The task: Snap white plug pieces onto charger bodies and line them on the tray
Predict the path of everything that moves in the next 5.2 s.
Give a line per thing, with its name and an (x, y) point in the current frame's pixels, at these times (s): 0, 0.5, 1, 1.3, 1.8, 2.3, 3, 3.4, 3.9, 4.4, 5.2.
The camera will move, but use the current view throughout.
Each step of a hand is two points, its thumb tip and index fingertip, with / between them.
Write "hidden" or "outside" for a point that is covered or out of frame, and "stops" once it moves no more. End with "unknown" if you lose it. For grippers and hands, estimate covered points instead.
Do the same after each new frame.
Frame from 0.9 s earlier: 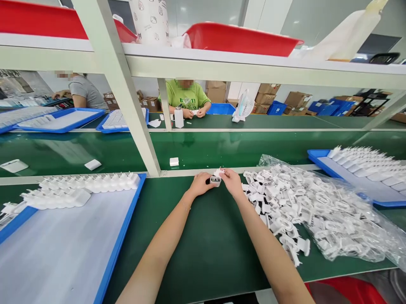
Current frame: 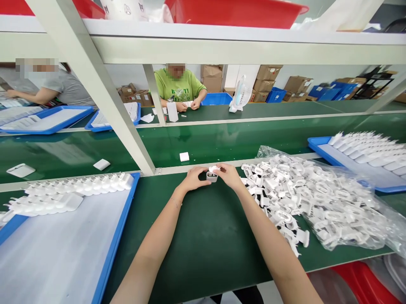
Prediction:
white charger body: (212, 177) (212, 178) (211, 178) (206, 188) (60, 215) (64, 209) hidden hidden hidden hidden hidden
white plug piece: (214, 170) (212, 173) (211, 173) (207, 183) (60, 207) (62, 203) hidden hidden hidden hidden hidden
white charger body: (184, 156) (184, 156) (184, 156) (184, 156) (209, 158) (216, 155) (207, 176) (200, 176) (199, 176) stops
white plug piece: hidden hidden hidden hidden hidden hidden (228, 177) (225, 181) (218, 172) (213, 176) (211, 177)
left hand: (211, 182)/(210, 170) (211, 179)/(212, 174) (209, 174)/(210, 175) (207, 190)/(205, 186) (75, 211)/(63, 217) (90, 211)/(80, 228) (215, 185)/(212, 173) (213, 183)/(212, 181) stops
right hand: (214, 170)/(214, 169) (212, 173)/(212, 175) (213, 177)/(212, 175) (209, 186)/(207, 183) (211, 164)/(212, 154) (220, 157)/(215, 152) (234, 179)/(228, 172) (227, 183)/(227, 178) (221, 172)/(220, 170) (216, 176)/(213, 175) (215, 177)/(213, 178)

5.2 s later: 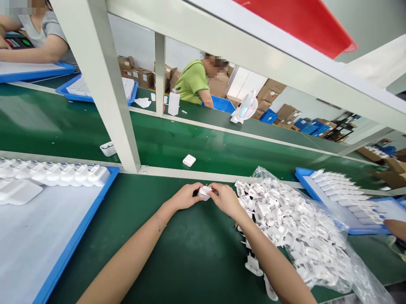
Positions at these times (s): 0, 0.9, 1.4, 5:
white charger body: (204, 194) (197, 204) outside hidden
white plug piece: (205, 190) (198, 195) outside hidden
left hand: (204, 197)/(206, 193) (202, 205)/(199, 200) (6, 224)/outside unknown
right hand: (210, 192)/(208, 191) (201, 202)/(198, 195) (205, 166)/(207, 158) (198, 250)/(199, 226)

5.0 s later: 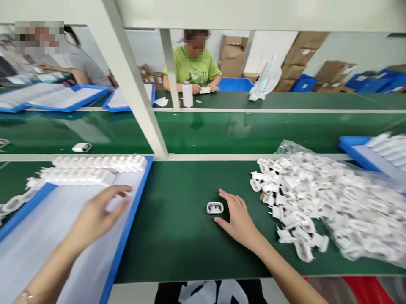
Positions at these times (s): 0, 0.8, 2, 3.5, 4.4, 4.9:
white charger body: (215, 208) (232, 202) (232, 202) (107, 183) (111, 177) (118, 177)
white plug piece: hidden (285, 232) (235, 198) (111, 177) (116, 171) (121, 171)
right hand: (223, 214)/(222, 195) (281, 235)/(283, 230) (236, 200)/(232, 196) unknown

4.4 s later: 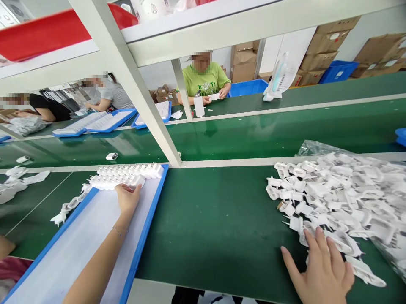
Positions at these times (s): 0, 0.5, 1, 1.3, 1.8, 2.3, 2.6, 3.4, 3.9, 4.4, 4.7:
white charger body: (179, 155) (179, 155) (196, 153) (226, 173) (252, 211) (249, 208) (249, 210) (252, 213) stops
white plug piece: hidden hidden hidden hidden (304, 245) (305, 245) (293, 221) (260, 211) (254, 210) stops
left hand: (142, 185)/(127, 186) (185, 189)/(189, 178) (197, 151)/(196, 146) (228, 179)/(223, 157) (258, 227)/(259, 197) (254, 224)/(257, 195) (251, 218)/(256, 192) (254, 222)/(255, 213) stops
right hand: (291, 247)/(307, 228) (295, 248)/(315, 231) (347, 287)/(357, 278) (311, 262)/(317, 249) (300, 246)/(317, 251) (305, 249)/(313, 255) (300, 226)/(299, 220) (267, 216)/(263, 209) (262, 216)/(254, 212) stops

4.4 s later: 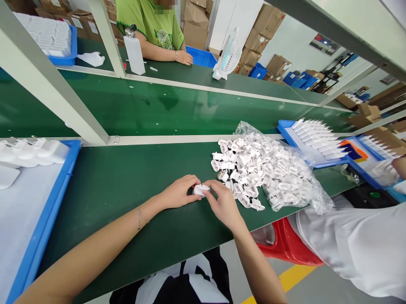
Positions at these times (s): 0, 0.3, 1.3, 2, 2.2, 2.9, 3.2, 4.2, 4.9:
white charger body: (200, 192) (199, 193) (207, 190) (76, 176) outside outside hidden hidden hidden
white plug piece: (202, 187) (202, 189) (210, 173) (59, 167) outside outside hidden hidden hidden
white charger body: (135, 110) (135, 110) (135, 110) (135, 110) (135, 110) (135, 110) (174, 118) (187, 164) (178, 165)
white plug piece: hidden hidden hidden hidden hidden hidden hidden (215, 159) (200, 160)
left hand: (202, 197)/(201, 189) (201, 198)/(202, 189) (198, 191)/(200, 174) (81, 179)/(65, 163) (14, 185)/outside (132, 154)/(127, 134) (170, 126)/(167, 119) (195, 169)/(190, 156) (187, 171)/(189, 154)
right hand: (207, 190)/(201, 188) (207, 191)/(202, 189) (206, 197)/(218, 171) (186, 214)/(185, 192) (185, 216)/(182, 196) (189, 217)/(185, 197) (237, 205)/(235, 191) (218, 161)/(219, 153) (200, 162)/(197, 154)

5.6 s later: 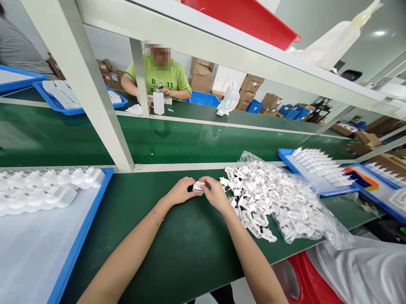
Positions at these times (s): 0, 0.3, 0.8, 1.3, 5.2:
white charger body: (198, 188) (198, 190) (198, 192) (56, 209) hidden
white plug piece: (199, 184) (199, 185) (199, 185) (62, 197) hidden
left hand: (201, 194)/(200, 190) (197, 187)/(198, 186) (196, 191)/(198, 187) (72, 209)/(52, 216) (190, 182)/(191, 179)
right hand: (203, 185)/(198, 182) (203, 186)/(198, 182) (198, 194)/(197, 183) (190, 203)/(187, 194) (145, 152)/(144, 147)

